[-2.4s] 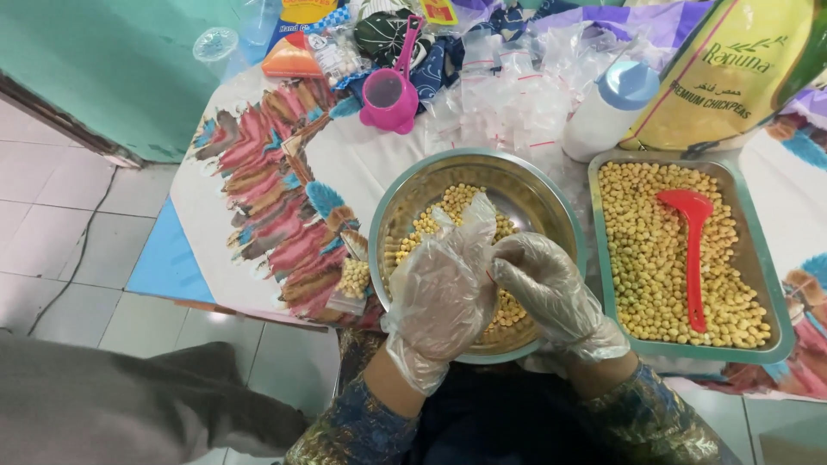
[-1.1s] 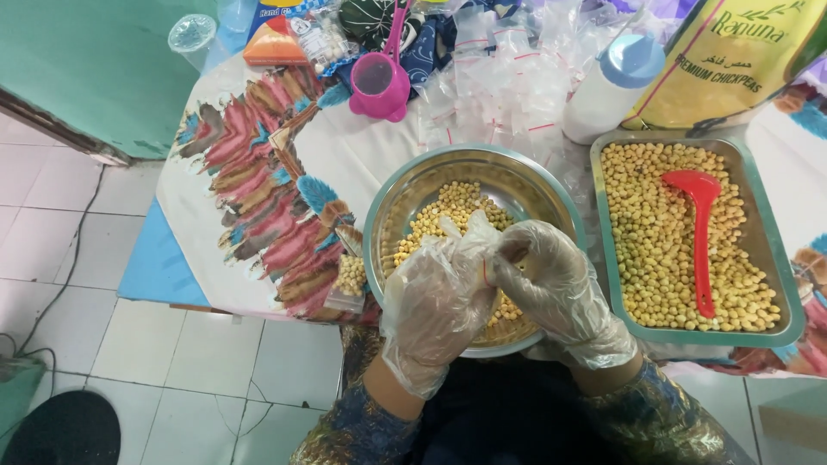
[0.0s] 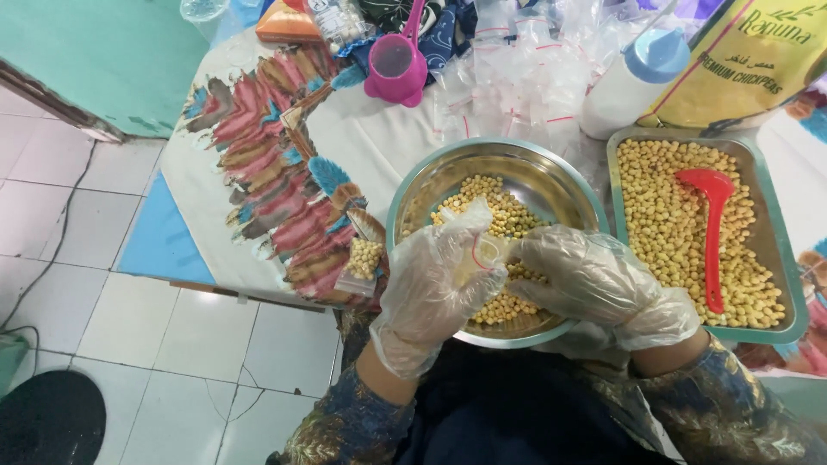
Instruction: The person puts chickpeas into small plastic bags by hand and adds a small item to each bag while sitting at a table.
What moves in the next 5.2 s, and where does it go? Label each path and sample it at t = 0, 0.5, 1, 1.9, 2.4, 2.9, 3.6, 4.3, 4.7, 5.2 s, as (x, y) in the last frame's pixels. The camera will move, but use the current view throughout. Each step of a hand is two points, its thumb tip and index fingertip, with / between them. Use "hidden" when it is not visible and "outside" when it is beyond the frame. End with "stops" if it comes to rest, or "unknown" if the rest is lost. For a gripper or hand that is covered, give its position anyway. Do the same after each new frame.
left hand: (512, 272)/(493, 222) (508, 276)/(501, 226) (505, 270)/(491, 219) (495, 266)/(474, 233) (490, 263)/(483, 229) (499, 269)/(485, 225) (498, 271)/(484, 227) (495, 281)/(489, 241) (503, 268)/(491, 231) (517, 271)/(501, 226)
right hand: (514, 292)/(521, 255) (485, 281)/(493, 266) (532, 261)/(524, 263) (501, 254)/(477, 247) (520, 269)/(525, 240) (505, 316)/(490, 268) (531, 244)/(517, 242) (516, 239)/(499, 235) (519, 251)/(531, 236) (490, 292)/(485, 259)

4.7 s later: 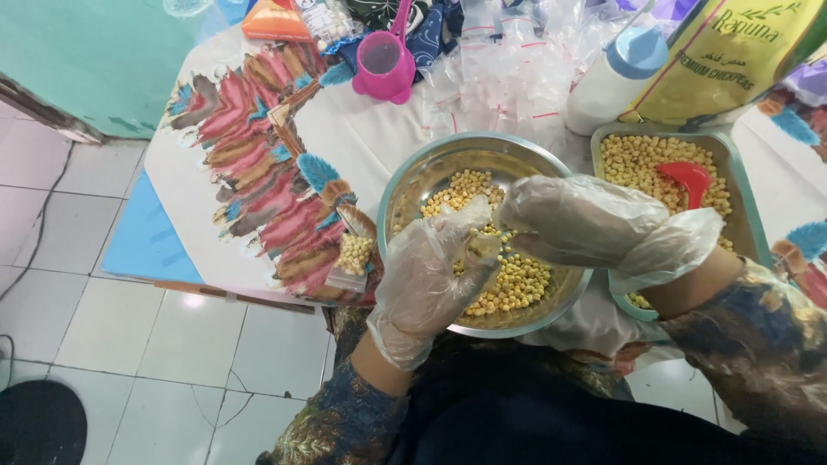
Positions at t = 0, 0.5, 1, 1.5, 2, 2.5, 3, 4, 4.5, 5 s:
left hand: (498, 260)/(485, 224) (512, 262)/(495, 219) (505, 257)/(490, 218) (489, 267)/(483, 229) (489, 267)/(486, 234) (496, 258)/(483, 226) (508, 264)/(495, 226) (491, 268)/(490, 223) (490, 264)/(480, 231) (522, 275)/(501, 241)
right hand: (512, 245)/(523, 230) (483, 287)/(477, 254) (522, 263)/(518, 260) (515, 228)/(523, 245) (504, 239)/(499, 242) (536, 262)/(524, 246) (514, 298)/(506, 276) (506, 240)/(493, 241) (515, 250)/(500, 234) (504, 267)/(492, 258)

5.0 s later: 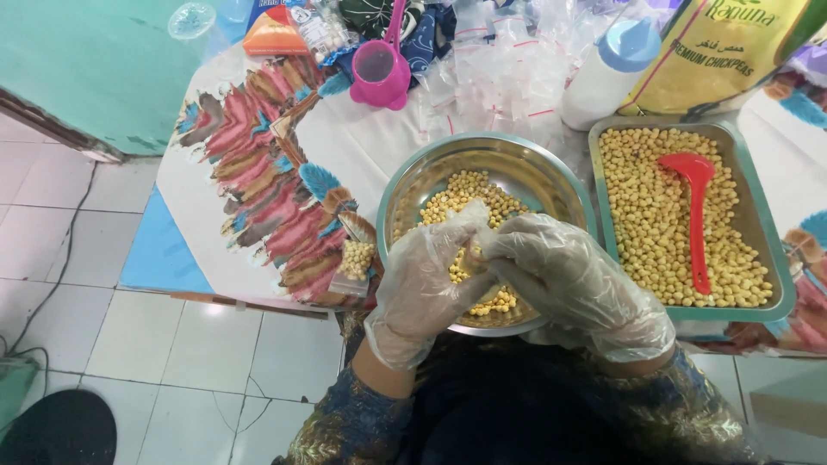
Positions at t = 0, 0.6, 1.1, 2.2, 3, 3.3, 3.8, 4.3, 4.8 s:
left hand: (506, 270)/(486, 238) (493, 254)/(477, 240) (488, 249)/(481, 238) (496, 253)/(481, 241) (499, 257)/(487, 243) (498, 256)/(490, 249) (481, 258)/(479, 241) (487, 257)/(490, 250) (490, 272)/(491, 257)
right hand: (489, 263)/(477, 255) (498, 257)/(496, 220) (491, 260)/(482, 227) (493, 260)/(485, 245) (493, 259)/(494, 247) (489, 261)/(489, 248) (489, 261)/(491, 250) (498, 256)/(496, 249) (488, 271)/(485, 255)

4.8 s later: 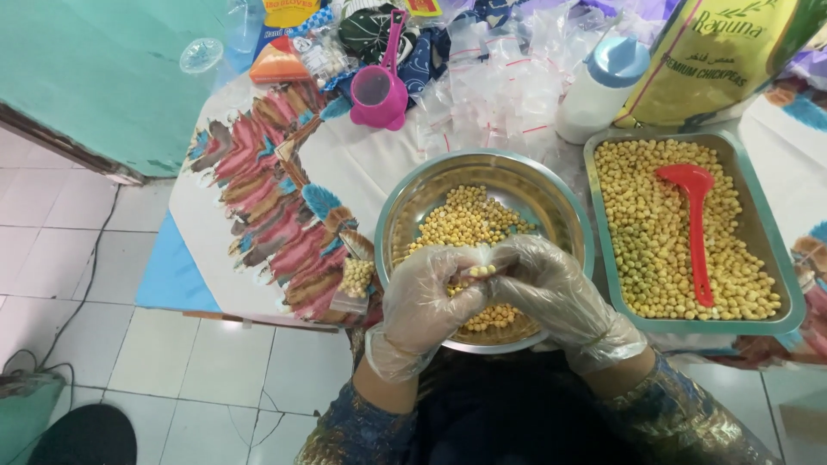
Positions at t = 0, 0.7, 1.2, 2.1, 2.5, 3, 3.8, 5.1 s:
left hand: (486, 289)/(486, 274) (483, 278)/(478, 275) (473, 278)/(480, 269) (476, 276)/(486, 272) (481, 279)/(487, 272) (469, 271)/(480, 260) (463, 267)/(479, 259) (482, 279)/(482, 271)
right hand: (487, 287)/(483, 271) (492, 279)/(486, 270) (493, 281)/(484, 271) (490, 280)/(483, 266) (489, 278)/(482, 267) (494, 268)/(488, 265) (502, 263)/(493, 255) (482, 288)/(476, 265)

